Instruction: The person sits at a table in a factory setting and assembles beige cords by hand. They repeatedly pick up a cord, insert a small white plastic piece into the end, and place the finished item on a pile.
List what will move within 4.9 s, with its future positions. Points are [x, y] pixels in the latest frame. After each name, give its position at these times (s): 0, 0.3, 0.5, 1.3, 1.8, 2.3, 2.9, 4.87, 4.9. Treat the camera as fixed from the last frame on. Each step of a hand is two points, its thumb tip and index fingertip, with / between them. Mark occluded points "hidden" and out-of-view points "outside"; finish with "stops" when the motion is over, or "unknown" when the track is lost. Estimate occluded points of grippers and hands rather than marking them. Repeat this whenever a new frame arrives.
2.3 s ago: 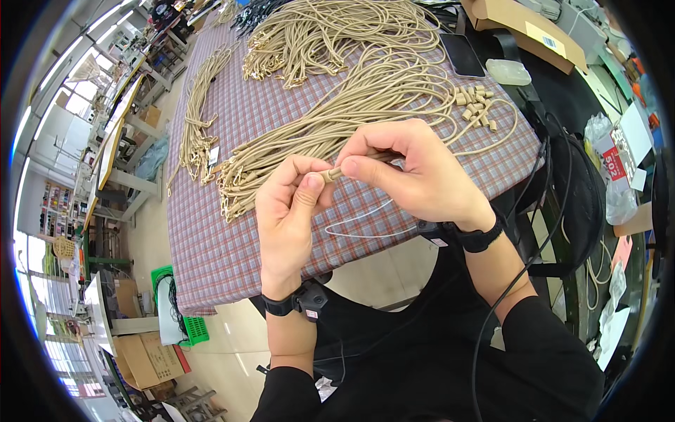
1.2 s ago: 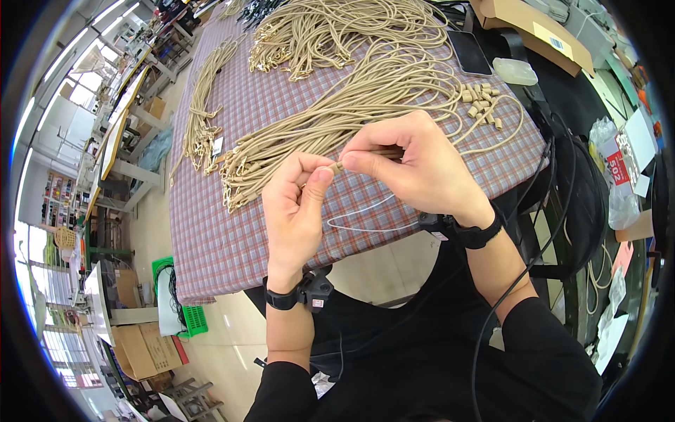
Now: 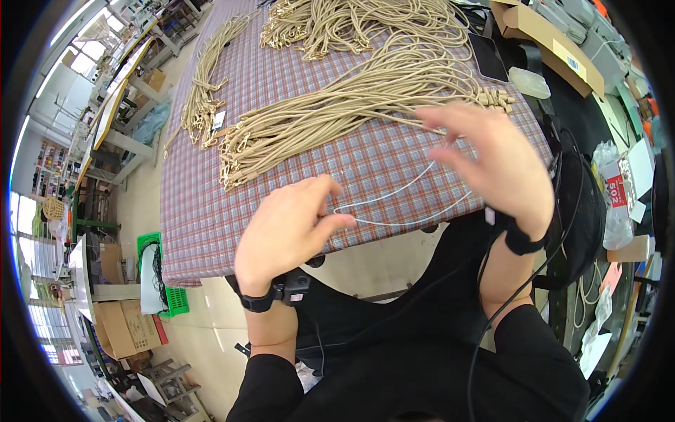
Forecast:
white plastic threading loop: [369, 202] [353, 192] [388, 224] [499, 81] [529, 77] [499, 51] [441, 42] [450, 33] [454, 28]
beige cord with gold clasps: hidden hidden hidden hidden [333, 35] [351, 43] [376, 155] [320, 112] [316, 112]
left hand: [338, 216]/[334, 196] [342, 195]/[344, 182] [341, 182]/[331, 171] [349, 18]/[339, 11] [336, 27]/[324, 26] [310, 46]/[322, 46] [358, 226]/[348, 220] [316, 126]/[324, 149] [314, 126]/[322, 150]
right hand: [436, 157]/[424, 117] [356, 199]/[358, 178] [354, 201]/[352, 179] [510, 87]/[503, 84] [525, 88]/[517, 92] [517, 68]/[502, 74] [422, 82]/[417, 102] [513, 68]/[516, 69] [520, 67]/[523, 69]

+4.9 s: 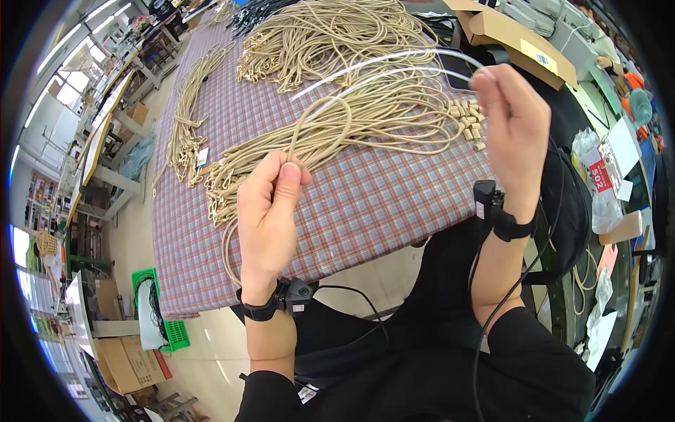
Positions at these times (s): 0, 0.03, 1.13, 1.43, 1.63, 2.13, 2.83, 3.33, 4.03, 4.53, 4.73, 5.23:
white plastic threading loop: [411, 55] [415, 49] [379, 77] [318, 98] [339, 167] [469, 52] [479, 133] [459, 153] [399, 147] [404, 154] [397, 148] [382, 152]
beige cord with gold clasps: [295, 148] [291, 148] [322, 156] [342, 164] [327, 178] [364, 157] [377, 174] [400, 173] [363, 257] [371, 258] [368, 259] [358, 253]
small beige cord sleeve: [479, 146] [479, 146] [479, 146] [479, 146] [479, 146] [479, 146] [479, 146] [477, 146] [476, 146] [472, 143] [470, 147] [463, 147]
left hand: [293, 162]/[303, 182] [291, 162]/[301, 183] [309, 162]/[323, 187] [343, 181]/[346, 188] [343, 187]/[349, 182] [334, 170]/[327, 186] [325, 196]/[319, 199] [392, 195]/[376, 151] [362, 158]/[364, 165] [368, 154]/[370, 160] [360, 159]/[363, 166] [344, 165]/[346, 174]
right hand: [477, 79]/[480, 79] [484, 77]/[487, 78] [399, 96]/[393, 100] [330, 142]/[323, 146] [326, 137]/[327, 146] [445, 66]/[419, 101] [483, 72]/[477, 98] [478, 74]/[468, 109] [478, 149]/[487, 134] [480, 149]/[485, 143] [476, 153]/[483, 145] [461, 138]/[467, 135]

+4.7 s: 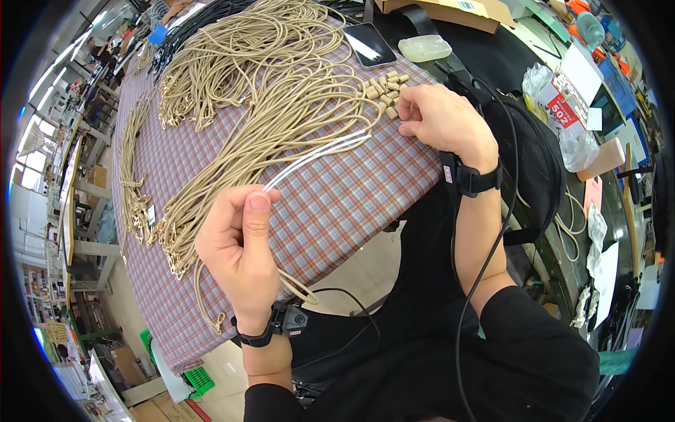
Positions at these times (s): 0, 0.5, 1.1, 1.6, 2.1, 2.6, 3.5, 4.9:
white plastic threading loop: [297, 165] [282, 174] [274, 186] [281, 189] [303, 213] [291, 210] [262, 193] [371, 51]
beige cord with gold clasps: [297, 288] [287, 283] [284, 284] [287, 288] [315, 293] [309, 295] [275, 280] [283, 198]
small beige cord sleeve: [403, 123] [386, 131] [344, 152] [340, 157] [317, 203] [290, 209] [254, 195] [387, 51]
left hand: [257, 192]/[269, 195] [245, 203]/[254, 208] [231, 220]/[233, 210] [247, 216]/[246, 208] [296, 215]/[287, 188] [286, 209]/[283, 210] [242, 199]/[244, 192] [228, 290]/[217, 286]
right hand: [411, 129]/[416, 118] [375, 124]/[382, 119] [350, 166]/[356, 145] [346, 169]/[355, 156] [325, 206]/[305, 180] [310, 206]/[310, 195] [281, 194]/[275, 187] [396, 60]/[397, 54]

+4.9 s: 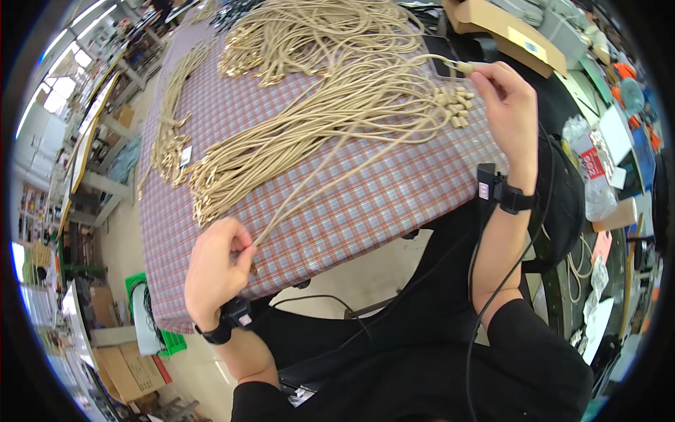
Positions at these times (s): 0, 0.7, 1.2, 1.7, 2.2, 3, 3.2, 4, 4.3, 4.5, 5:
white plastic threading loop: [454, 63] [449, 98] [414, 123] [383, 141] [350, 160] [371, 139] [369, 145] hidden hidden hidden hidden
beige cord with gold clasps: [348, 169] [320, 151] [289, 183] [239, 238] [247, 230] [231, 233] [224, 236] [222, 239] [216, 242] [212, 242] [211, 240]
small beige cord sleeve: [464, 68] [437, 101] [399, 135] [335, 190] [337, 176] [340, 153] [322, 152] [322, 153] [321, 160] [318, 160] [318, 173]
left hand: [253, 250]/[244, 243] [167, 240]/[168, 237] [172, 245]/[162, 228] [349, 200]/[315, 141] [334, 167]/[347, 183] [329, 156]/[348, 162] [319, 157]/[333, 159] [316, 164]/[315, 174] [315, 166]/[316, 180] [317, 168]/[317, 181] [319, 177]/[317, 181]
right hand: [473, 77]/[474, 73] [448, 99]/[448, 94] [407, 132]/[396, 119] [352, 173]/[343, 154] [368, 158]/[363, 140] [354, 140]/[350, 130] [339, 143]/[333, 133] [343, 145]/[330, 133] [347, 156]/[325, 139] [336, 161]/[318, 140] [329, 179]/[330, 164]

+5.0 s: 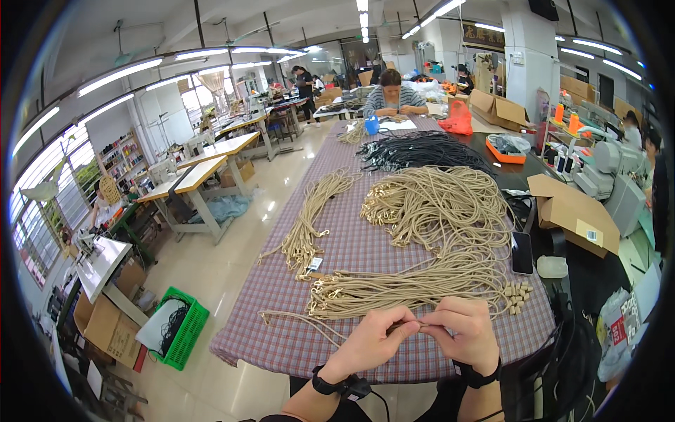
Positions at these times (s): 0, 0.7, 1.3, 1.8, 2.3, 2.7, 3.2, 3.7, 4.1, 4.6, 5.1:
white plastic threading loop: hidden [442, 326] [442, 317] [497, 294] [461, 316] [597, 284] [565, 308] [424, 323] [440, 318] [443, 320] [443, 329]
beige cord with gold clasps: [332, 332] [347, 339] [349, 333] [340, 331] [361, 332] [459, 305] [478, 305] [503, 305] [502, 305] [508, 304] [506, 311]
small beige cord sleeve: [418, 324] hidden hidden hidden hidden hidden hidden [411, 314] [418, 306] stops
left hand: [416, 326]/[413, 328] [442, 333]/[433, 333] [428, 331]/[423, 329] [413, 320]/[408, 320] [424, 326]/[421, 324] [397, 315]/[394, 313] [380, 312]/[388, 298] [404, 321]/[409, 295] [405, 313]/[411, 300] [415, 312]/[416, 308] [415, 312]/[415, 309]
right hand: [423, 330]/[428, 322] [448, 327]/[457, 322] [456, 318]/[462, 312] [519, 291]/[514, 293] [456, 313]/[460, 311] [591, 273]/[583, 275] [590, 270]/[592, 265] [433, 318]/[424, 302] [437, 310]/[431, 299] stops

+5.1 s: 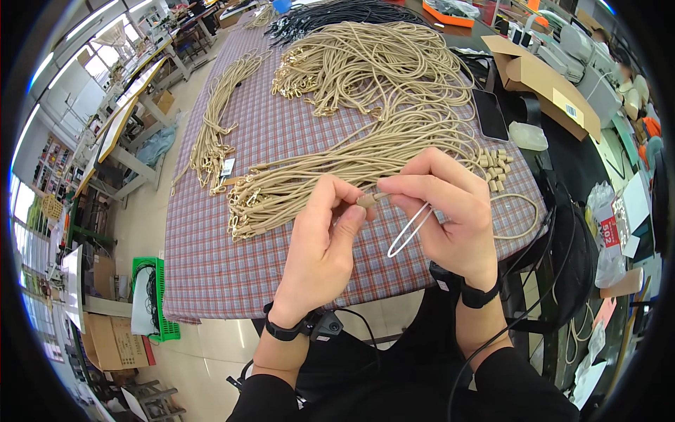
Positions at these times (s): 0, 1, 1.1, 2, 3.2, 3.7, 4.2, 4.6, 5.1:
white plastic threading loop: [409, 230] [410, 235] [410, 234] [415, 223] [424, 204] [417, 245] [430, 225] [400, 198] [414, 222]
beige cord with gold clasps: [504, 196] [503, 196] [502, 195] [386, 204] [387, 194] [372, 225] [384, 210] [380, 194] [372, 212]
small beige cord sleeve: [366, 200] [376, 208] [375, 209] [368, 214] [361, 201] [341, 230] [355, 226] [368, 207] [347, 221]
left hand: [360, 206]/[360, 201] [371, 221]/[369, 197] [370, 221]/[369, 197] [372, 221]/[357, 206] [355, 204]/[354, 198] [333, 219]/[347, 221] [332, 231]/[347, 228] [342, 227]/[350, 217] [344, 225]/[361, 212]
right hand: [399, 195]/[387, 180] [396, 205]/[392, 192] [395, 206]/[392, 193] [399, 201]/[391, 190] [404, 191]/[407, 190] [387, 220]/[392, 215] [405, 205]/[407, 200] [391, 189]/[391, 186] [392, 209]/[395, 205]

